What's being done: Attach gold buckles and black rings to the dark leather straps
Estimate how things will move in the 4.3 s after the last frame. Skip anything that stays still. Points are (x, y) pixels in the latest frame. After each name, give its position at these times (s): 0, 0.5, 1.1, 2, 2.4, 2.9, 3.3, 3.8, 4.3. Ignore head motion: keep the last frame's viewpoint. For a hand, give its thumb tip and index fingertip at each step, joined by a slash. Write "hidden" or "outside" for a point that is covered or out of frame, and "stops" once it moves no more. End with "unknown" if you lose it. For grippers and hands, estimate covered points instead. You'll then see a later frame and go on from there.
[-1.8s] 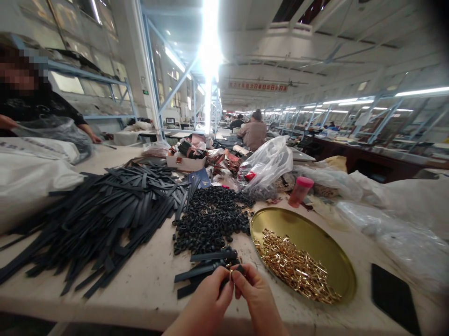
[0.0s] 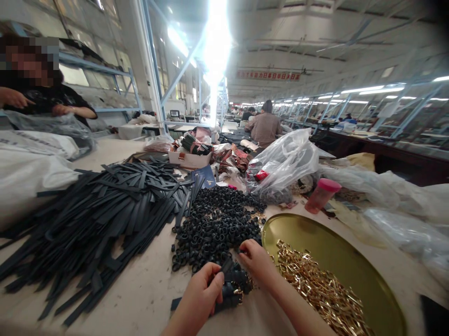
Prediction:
dark leather strap with gold buckle: (226, 267) (245, 290) (252, 319) (240, 309) outside outside outside (238, 323) (232, 296)
bunch of buckled dark straps: (228, 292) (228, 292) (228, 292) (228, 292) (228, 292) (228, 292) (228, 292) (228, 292) (222, 308)
left hand: (225, 273)/(224, 279) (244, 294)/(247, 308) (243, 324)/(242, 307) (243, 319)/(244, 312) outside outside outside (238, 332)/(240, 326) (213, 308)/(221, 289)
right hand: (242, 255)/(242, 254) (256, 282)/(255, 283) (270, 298)/(252, 317) (243, 302)/(243, 298) outside outside outside (245, 318)/(238, 306) (242, 297)/(240, 281)

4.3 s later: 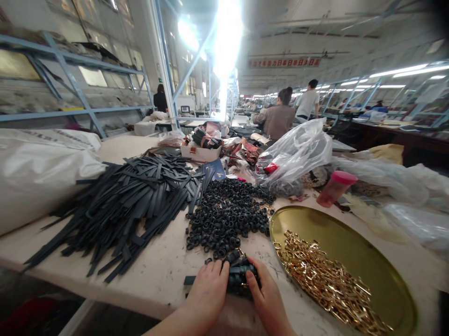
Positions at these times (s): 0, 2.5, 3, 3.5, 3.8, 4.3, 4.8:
dark leather strap: hidden hidden (235, 252) (228, 274) (220, 274) (222, 271) (246, 269)
small black ring: hidden hidden hidden hidden (235, 237) (248, 235) (259, 257)
left hand: (222, 279)/(229, 266) (160, 222)/(158, 218) (212, 229)/(207, 226) (233, 295)/(232, 293) (224, 272)/(227, 269) (226, 275)/(230, 265) (244, 272)/(248, 282)
right hand: (248, 272)/(246, 260) (243, 275)/(238, 269) (265, 268)/(260, 250) (238, 255)/(237, 267) (241, 242)/(232, 234) (249, 238)/(247, 232) (257, 255)/(255, 248)

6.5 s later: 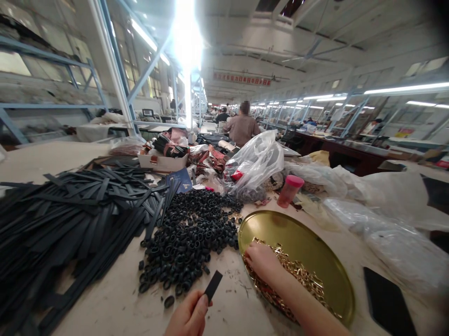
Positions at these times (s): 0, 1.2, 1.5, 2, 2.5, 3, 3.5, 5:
dark leather strap: (210, 290) (203, 321) (204, 334) (215, 327) outside outside (217, 327) outside
gold buckle: hidden (220, 333) (223, 308) (214, 322) outside outside (209, 331) outside
left hand: (210, 295)/(211, 310) (213, 327)/(210, 335) outside (221, 335)/outside outside outside outside outside/(212, 335)
right hand: (247, 256)/(248, 261) outside/(211, 333) (232, 299)/(227, 295) (218, 318)/(223, 291) (222, 331)/outside (227, 334)/outside (216, 327)/outside (219, 335)/outside

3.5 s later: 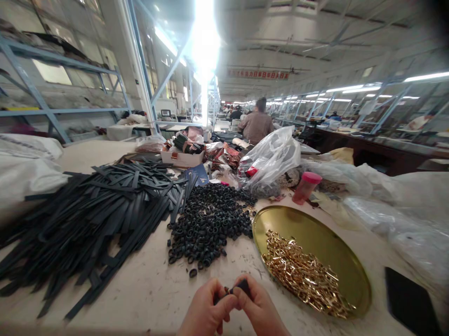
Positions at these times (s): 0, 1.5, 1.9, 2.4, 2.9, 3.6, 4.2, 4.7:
dark leather strap: (236, 289) (230, 306) (228, 309) (225, 301) (233, 314) outside (229, 298) (231, 294)
gold buckle: (229, 291) (227, 299) (229, 299) (235, 286) (249, 304) (255, 323) hidden hidden
left hand: (235, 297)/(226, 301) (231, 308)/(231, 295) (230, 302)/(225, 289) (232, 304)/(235, 293) (233, 321)/(234, 293) outside/(244, 322) (173, 243)/(176, 241) (145, 230)/(142, 228)
right hand: (235, 287)/(236, 296) (239, 290)/(237, 298) (235, 299)/(226, 304) (234, 284)/(241, 299) (238, 299)/(238, 309) (244, 320)/(232, 323) (238, 277)/(238, 270) (241, 274)/(241, 267)

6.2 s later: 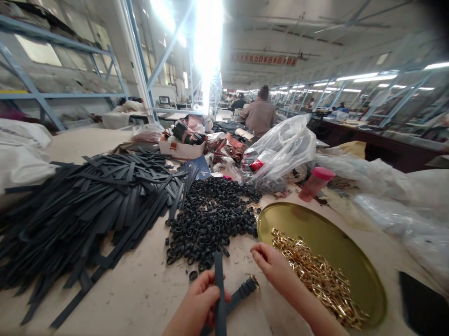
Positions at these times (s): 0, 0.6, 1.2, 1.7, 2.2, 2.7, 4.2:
dark leather strap: (220, 294) (220, 300) (234, 311) (246, 335) hidden hidden (229, 296)
gold buckle: hidden hidden hidden hidden hidden (281, 235) (246, 301)
left hand: (222, 291)/(224, 279) (227, 299)/(232, 281) (235, 313)/(236, 331) outside/(252, 329) unknown
right hand: (253, 252)/(251, 258) (245, 249)/(244, 253) (255, 302)/(246, 287) (254, 332)/(250, 319) (284, 240)/(280, 240) (284, 239)/(288, 242) (242, 315)/(234, 289)

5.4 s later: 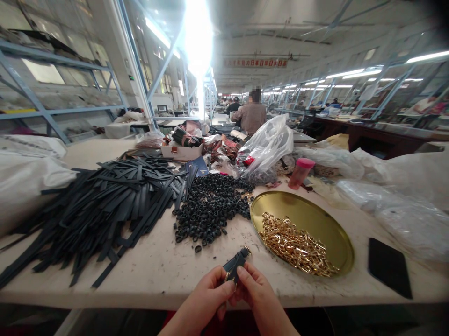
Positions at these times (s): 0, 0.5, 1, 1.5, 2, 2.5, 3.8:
dark leather strap: (230, 280) (234, 268) (233, 252) (225, 243) (227, 251) (229, 265) (232, 277)
gold buckle: (231, 279) (228, 272) (226, 250) (227, 255) (227, 260) (227, 266) (246, 270)
left hand: (239, 278)/(233, 286) (235, 276)/(227, 284) (231, 256)/(225, 263) (225, 240)/(227, 248) (227, 252)/(227, 261) (226, 269)/(227, 260) (236, 276)/(234, 276)
right hand: (235, 266)/(232, 277) (230, 269)/(233, 276) (229, 253)/(235, 258) (244, 214)/(243, 213) (235, 242)/(238, 250) (231, 262)/(228, 264) (235, 269)/(235, 275)

